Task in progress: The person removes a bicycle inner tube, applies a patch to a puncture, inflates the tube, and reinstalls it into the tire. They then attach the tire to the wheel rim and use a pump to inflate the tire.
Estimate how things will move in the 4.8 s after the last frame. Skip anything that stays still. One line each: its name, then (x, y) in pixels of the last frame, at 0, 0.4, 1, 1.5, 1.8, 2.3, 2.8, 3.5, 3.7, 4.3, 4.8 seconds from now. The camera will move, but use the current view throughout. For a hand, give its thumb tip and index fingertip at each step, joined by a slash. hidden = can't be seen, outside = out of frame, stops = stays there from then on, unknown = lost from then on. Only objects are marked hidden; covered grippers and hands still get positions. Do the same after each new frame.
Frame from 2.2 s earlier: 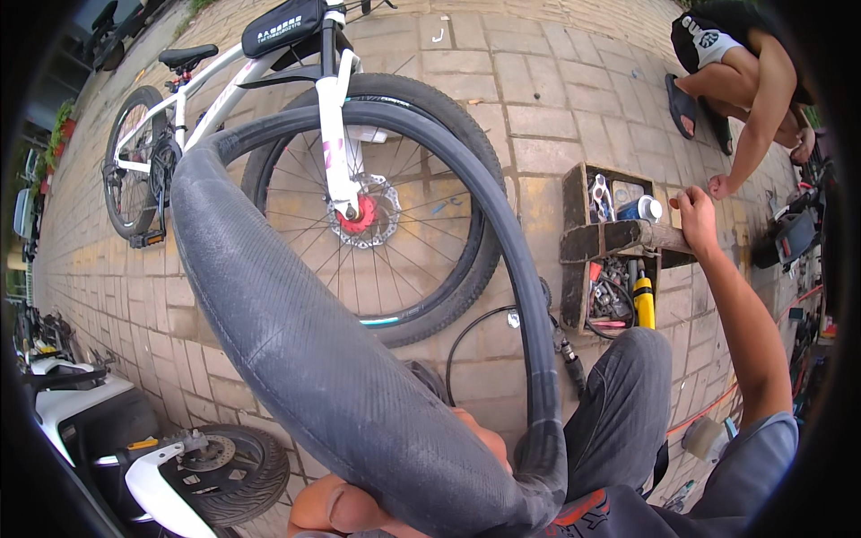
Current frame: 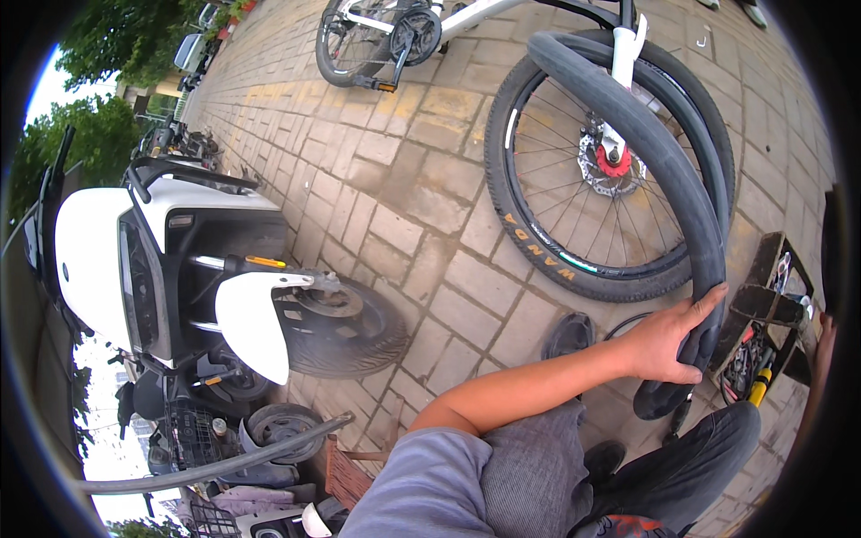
gray rubber inner tube: (659, 151) (709, 157) (692, 179) (653, 170) (654, 178) (664, 202) (675, 236) (653, 185) (653, 178) (632, 177) (645, 182)
left hand: (687, 380)/(720, 280) (686, 456)/(766, 313) (664, 478)/(755, 341) (684, 390)/(705, 280) (680, 387)/(688, 272) (669, 390)/(677, 263) (653, 410)/(652, 237) (670, 404)/(676, 266) (671, 401)/(681, 265) (668, 392)/(667, 260) (674, 381)/(669, 247)

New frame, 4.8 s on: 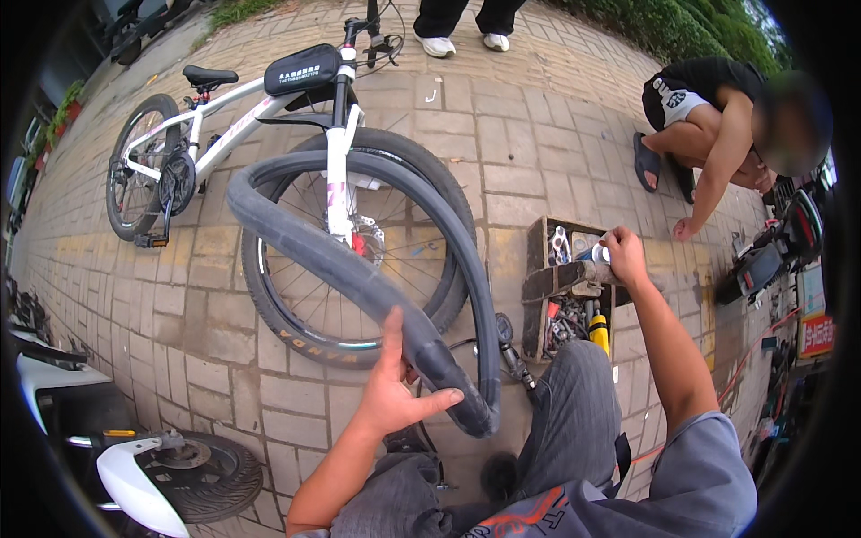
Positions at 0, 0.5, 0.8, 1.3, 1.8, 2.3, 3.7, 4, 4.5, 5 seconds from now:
gray rubber inner tube: (343, 269) (342, 260) (345, 257) (348, 258) (355, 277) (369, 284) (364, 268) stops
orange-backed repair patch: hidden (615, 228) (476, 446) (564, 241) (500, 493) hidden (461, 342) (463, 342) (464, 341) (462, 347)
left hand: (455, 397)/(390, 306) (460, 395)/(405, 304) (461, 385)/(415, 306) (462, 388)/(419, 307) (456, 386)/(402, 308) (451, 387)/(400, 308) (467, 401)/(417, 307) stops
right hand: (607, 234)/(607, 239) (630, 221)/(626, 222) (519, 338)/(508, 339) (556, 263)/(541, 250) (499, 511)/(482, 525) (463, 532)/outside (477, 343)/(479, 335) (480, 343)/(482, 336) (479, 342)/(481, 337) (475, 355)/(479, 347)

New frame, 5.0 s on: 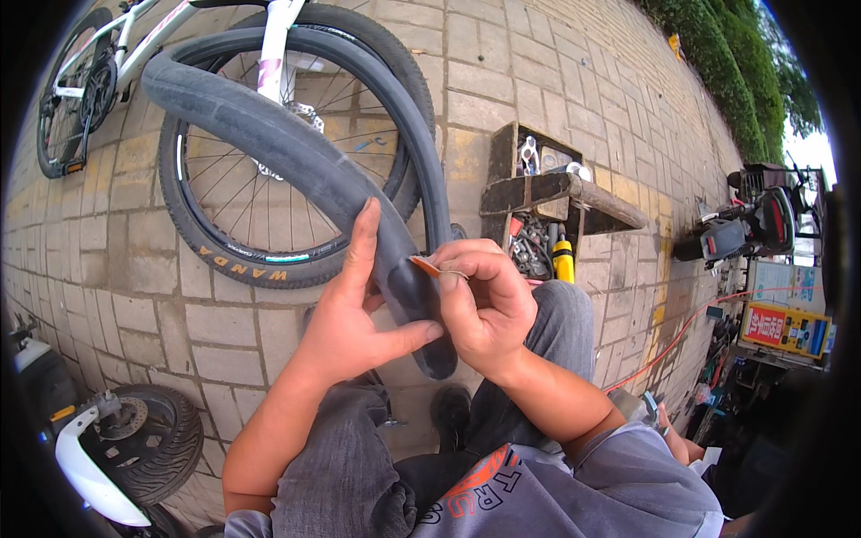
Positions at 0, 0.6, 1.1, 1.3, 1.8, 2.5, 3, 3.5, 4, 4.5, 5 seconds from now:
gray rubber inner tube: (293, 148) (295, 149) (294, 150) (297, 151) (268, 161) (254, 200) (222, 191) (202, 213) (224, 183) (228, 172) (228, 173)
orange-backed repair patch: (425, 266) (414, 277) (408, 278) (404, 279) (365, 271) hidden hidden hidden hidden hidden hidden
small metal valve tool: hidden hidden hidden hidden hidden hidden hidden (440, 282) (365, 275) (373, 257) (385, 263)
left hand: (433, 333)/(368, 205) (432, 326)/(370, 201) (431, 322)/(371, 203) (428, 323)/(370, 205) (374, 275)/(337, 212) (299, 262)/(320, 240) (275, 254)/(294, 256) (254, 282)/(293, 275) (298, 279)/(339, 271) (318, 272)/(357, 263) (324, 278)/(363, 267)
right hand: (442, 278)/(449, 267) (428, 299)/(431, 289) (421, 305)/(419, 292) (412, 313)/(412, 292) (417, 344)/(412, 309) (354, 324)/(358, 281) (575, 202)/(556, 213) (440, 291)/(431, 277) (362, 284)/(364, 273) (380, 267)/(368, 261) (385, 263)/(370, 257)

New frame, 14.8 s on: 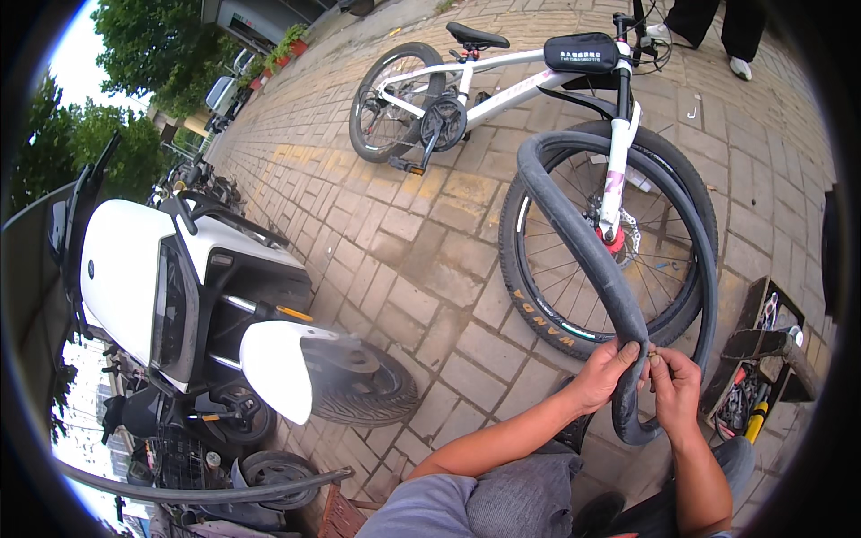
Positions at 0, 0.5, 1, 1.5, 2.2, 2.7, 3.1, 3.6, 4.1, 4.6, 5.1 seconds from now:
gray rubber inner tube: hidden (593, 250) (595, 251) (591, 253) (570, 281) stops
right hand: (654, 356)/(646, 354) (655, 357)/(647, 355) (658, 359)/(651, 355) (659, 354)/(654, 348) (658, 361)/(662, 346) (655, 365)/(661, 351) (653, 369)/(661, 371) stops

